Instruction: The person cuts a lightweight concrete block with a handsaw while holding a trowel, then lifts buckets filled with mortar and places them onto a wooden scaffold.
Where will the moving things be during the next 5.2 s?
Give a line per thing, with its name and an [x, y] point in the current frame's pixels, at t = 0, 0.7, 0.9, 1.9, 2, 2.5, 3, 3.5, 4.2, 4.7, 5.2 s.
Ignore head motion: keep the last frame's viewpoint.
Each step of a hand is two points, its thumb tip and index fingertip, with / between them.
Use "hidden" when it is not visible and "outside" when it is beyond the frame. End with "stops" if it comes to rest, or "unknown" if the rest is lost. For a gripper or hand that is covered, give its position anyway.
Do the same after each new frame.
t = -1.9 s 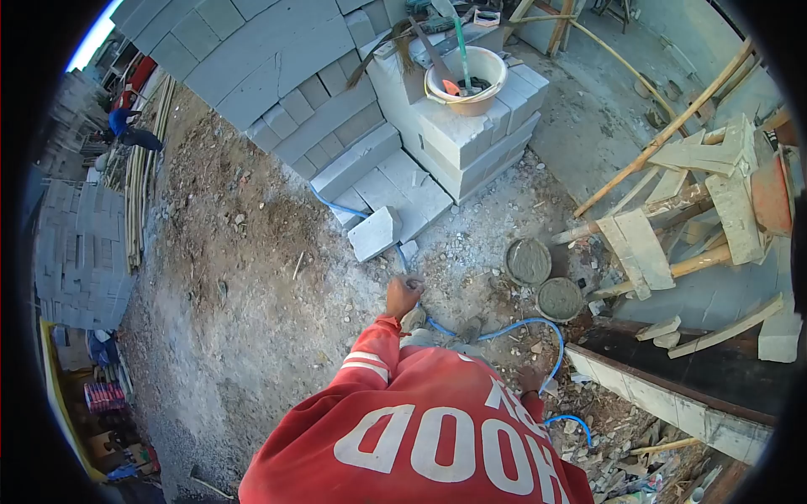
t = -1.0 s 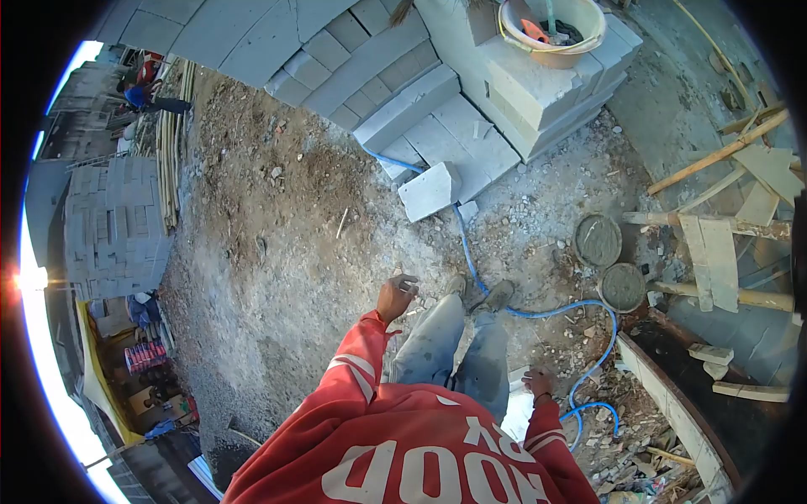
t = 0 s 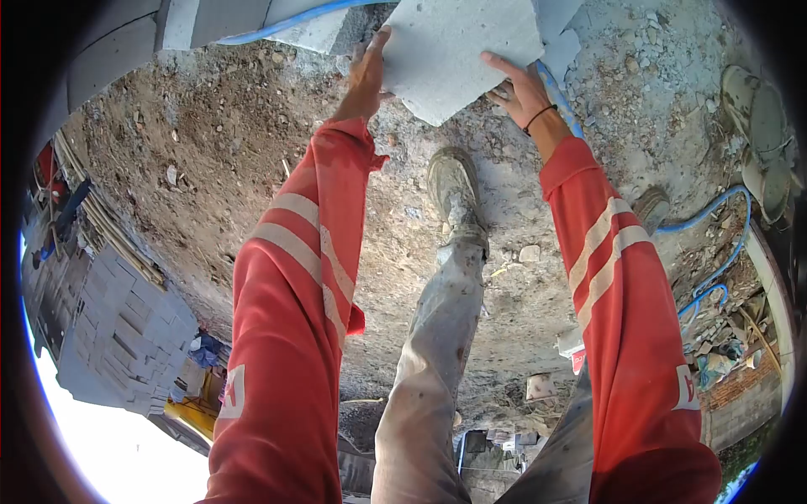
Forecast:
cut white concrete block piece: [456, 53] [471, 72] [459, 53] hidden hidden hidden hidden hidden hidden hidden hidden
left hand: [386, 28]/[370, 38] [382, 74]/[370, 68] [342, 50]/[329, 55] [326, 406]/[327, 390] [325, 428]/[324, 411] unknown
right hand: [484, 59]/[502, 47] [510, 97]/[512, 83] [505, 57]/[514, 50] [502, 459]/[513, 434] [538, 486]/[544, 459] [634, 428]/[636, 422] [630, 470]/[634, 458] unknown

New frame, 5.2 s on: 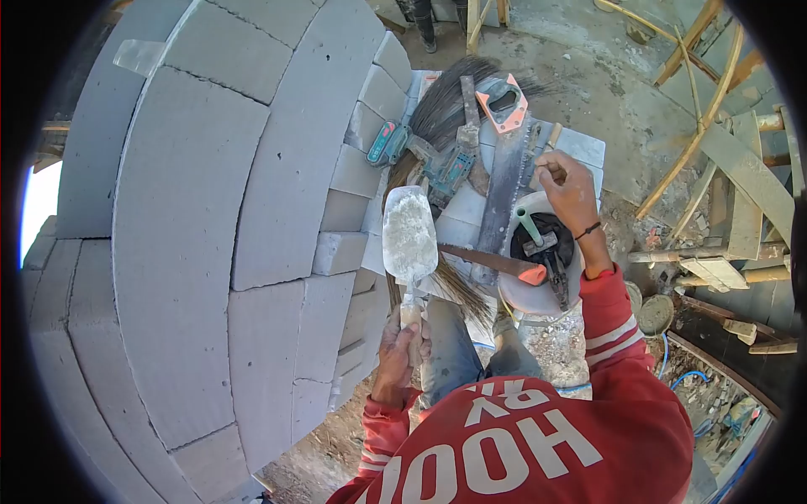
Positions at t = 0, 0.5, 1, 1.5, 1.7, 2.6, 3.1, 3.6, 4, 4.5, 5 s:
wooden-handled trowel: [410, 246] [382, 279] [386, 258] [452, 200] [518, 187] [651, 314] [654, 320] [662, 301] [636, 292] [625, 282] [620, 307]
green-handled hammer: [532, 232] [535, 241] [537, 250] [561, 279] [589, 297] [678, 376] [672, 365] [677, 376] [715, 414] [682, 357] [649, 340]
left hand: [415, 319]/[419, 306] [397, 336]/[396, 331] [407, 318]/[406, 315] [468, 284]/[458, 273] [515, 264]/[504, 248] [638, 339]/[630, 322] [639, 342]/[639, 324] [638, 340]/[632, 321] [614, 330]/[610, 311] [604, 312]/[601, 297] [598, 340]/[589, 321]
right hand: [537, 169]/[536, 160] [438, 141]/[438, 139] [544, 227]/[542, 236] [567, 283]/[557, 274] [595, 321]/[584, 318] [653, 394]/[656, 386] [654, 377]/[643, 380] [657, 381]/[645, 380] [689, 405]/[670, 400] [659, 370]/[642, 373] [636, 348]/[622, 358]

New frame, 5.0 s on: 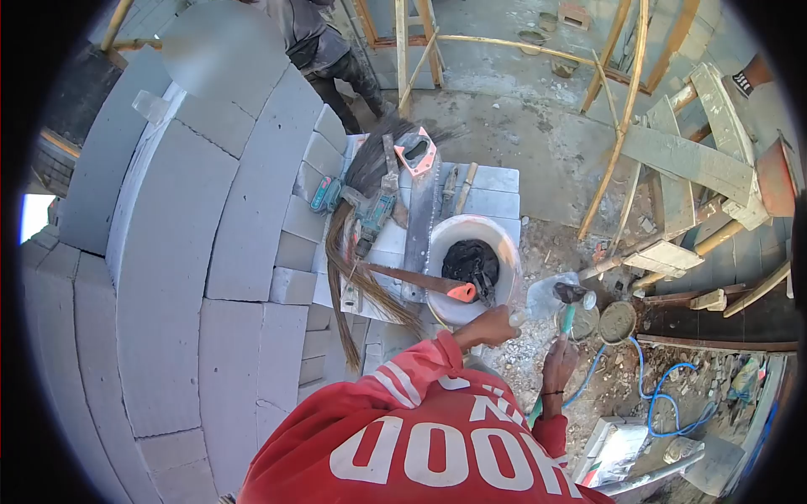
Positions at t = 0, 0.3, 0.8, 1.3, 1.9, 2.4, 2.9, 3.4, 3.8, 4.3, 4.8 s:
wooden-handled trowel: [545, 299] [543, 273] [542, 249] [543, 263] [453, 253] [377, 263] [377, 279] [344, 274] [334, 287] [322, 287] [320, 306]
green-handled hammer: [569, 310] [626, 320] [661, 336] [627, 302] [526, 297] [468, 274] [469, 289] stops
large handsaw with orange and grey handle: [421, 204] [421, 204] [421, 204] [421, 204] [421, 204] [421, 204] [421, 204] [391, 207] [381, 210] [384, 214] [394, 211]
left hand: [522, 326]/[513, 313] [523, 304]/[507, 307] [518, 287]/[511, 292] [514, 300]/[505, 292] [448, 303]/[446, 298] [383, 309]/[385, 312] [382, 327]/[383, 325] [366, 318]/[365, 317] [356, 328]/[354, 329] [344, 327]/[344, 328] [342, 348]/[341, 344]
right hand: [566, 327]/[558, 342] [601, 328]/[583, 336] [630, 332]/[608, 339] [601, 325]/[584, 334] [521, 326]/[523, 330] [475, 284]/[481, 279] [443, 165]/[453, 164] [388, 152]/[393, 159] [390, 159]/[379, 154] [370, 170]/[353, 168] [377, 211]/[365, 207]

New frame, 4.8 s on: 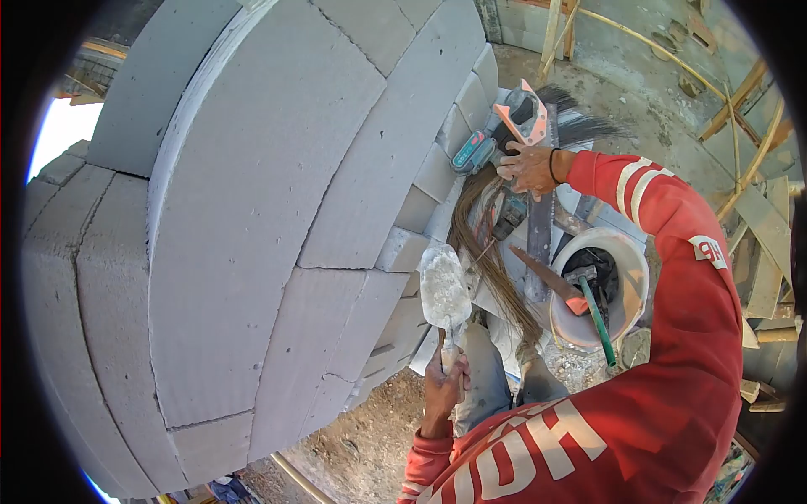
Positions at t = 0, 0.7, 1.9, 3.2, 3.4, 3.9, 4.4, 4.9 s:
wooden-handled trowel: [445, 295] [512, 266] [698, 354] [688, 265] [703, 259] [710, 266] [697, 268] [711, 252]
large handsaw with orange and grey handle: [541, 195] [656, 196] [638, 353] [638, 344] [638, 338] [653, 334] [667, 341] [658, 339]
left hand: [463, 354]/[460, 346] [514, 337]/[509, 323] [645, 387]/[649, 356] [656, 330]/[653, 293] [665, 327]/[674, 291] [673, 335]/[677, 297] [670, 325]/[663, 295] [673, 316]/[672, 276]
right hand: [536, 196]/[521, 185] [676, 248]/[679, 223] [667, 390]/[653, 403] [626, 422]/[663, 391] [631, 420]/[669, 391] [639, 411]/[676, 385] [648, 410]/[684, 386] [654, 411]/[675, 389]

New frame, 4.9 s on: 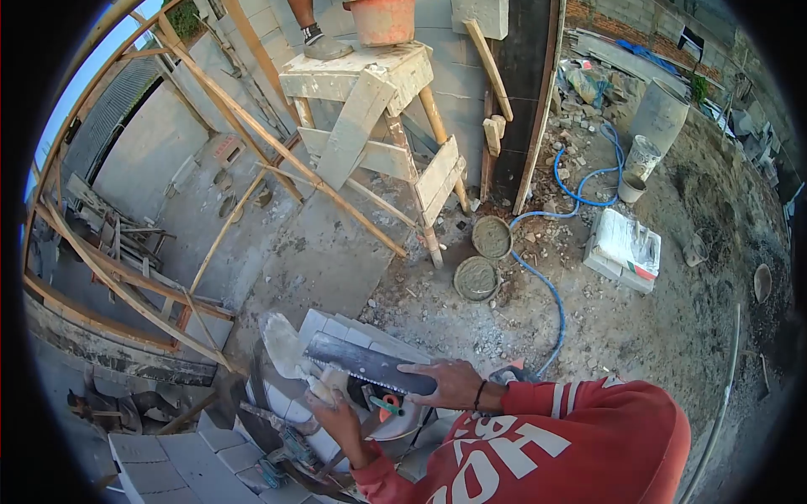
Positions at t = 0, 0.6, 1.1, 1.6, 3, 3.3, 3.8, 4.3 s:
wooden-handled trowel: [285, 349] [278, 355] [300, 349] [302, 354] [313, 353] [311, 358] [326, 356] [324, 360]
left hand: [336, 384]/[309, 384] [329, 393]/[302, 389] [343, 388]/[313, 384] [346, 387]/[315, 382] [356, 389]/[333, 378] [354, 392]/[334, 382] [367, 388]/[341, 378] [361, 395]/[337, 389]
right hand: [410, 398]/[402, 364] [405, 401]/[397, 367] [406, 393]/[397, 358] [404, 393]/[395, 359] [416, 386]/[409, 356] [422, 388]/[414, 359] stops

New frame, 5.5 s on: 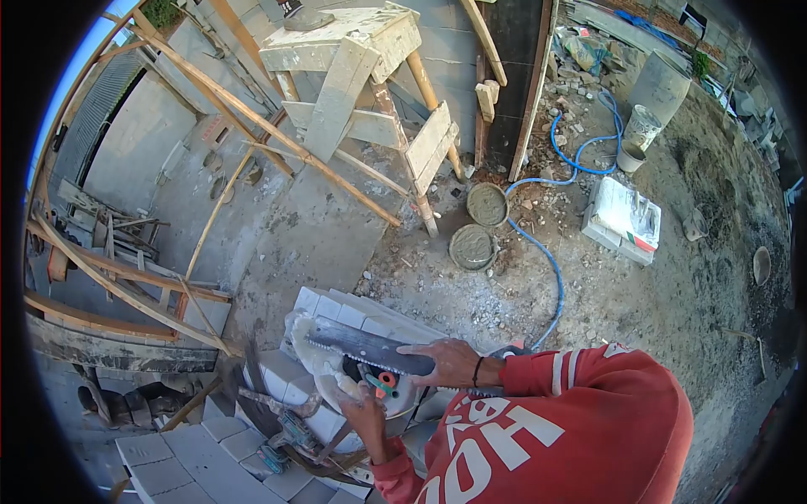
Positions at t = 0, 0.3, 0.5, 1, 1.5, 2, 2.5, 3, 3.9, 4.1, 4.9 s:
wooden-handled trowel: [313, 352] [313, 351] [304, 337] [328, 330] [304, 330] [305, 332] [304, 329] [357, 311] [313, 325] [324, 320] [329, 321]
large handsaw with orange and grey handle: [378, 352] [375, 349] [380, 349] [388, 333] [379, 347] [373, 342] [377, 344] [379, 289] [388, 334] [393, 342] [391, 350]
left hand: [357, 384]/[326, 376] [359, 380]/[335, 379] [354, 373]/[335, 369] [366, 368]/[349, 364] [354, 366]/[334, 363] [355, 369]/[336, 364] [347, 370]/[326, 365] [381, 359]/[356, 346] [346, 356]/[341, 350] [351, 359]/[345, 353] [333, 375]/[319, 364]
right hand: [416, 382]/[405, 350] [414, 382]/[404, 350] [414, 376]/[404, 343] [420, 365]/[413, 333] [412, 370]/[401, 339] [407, 368]/[396, 336] [419, 368]/[401, 339] [406, 326]/[399, 293] [434, 368]/[415, 349] [439, 364]/[430, 352] [437, 366]/[423, 340]

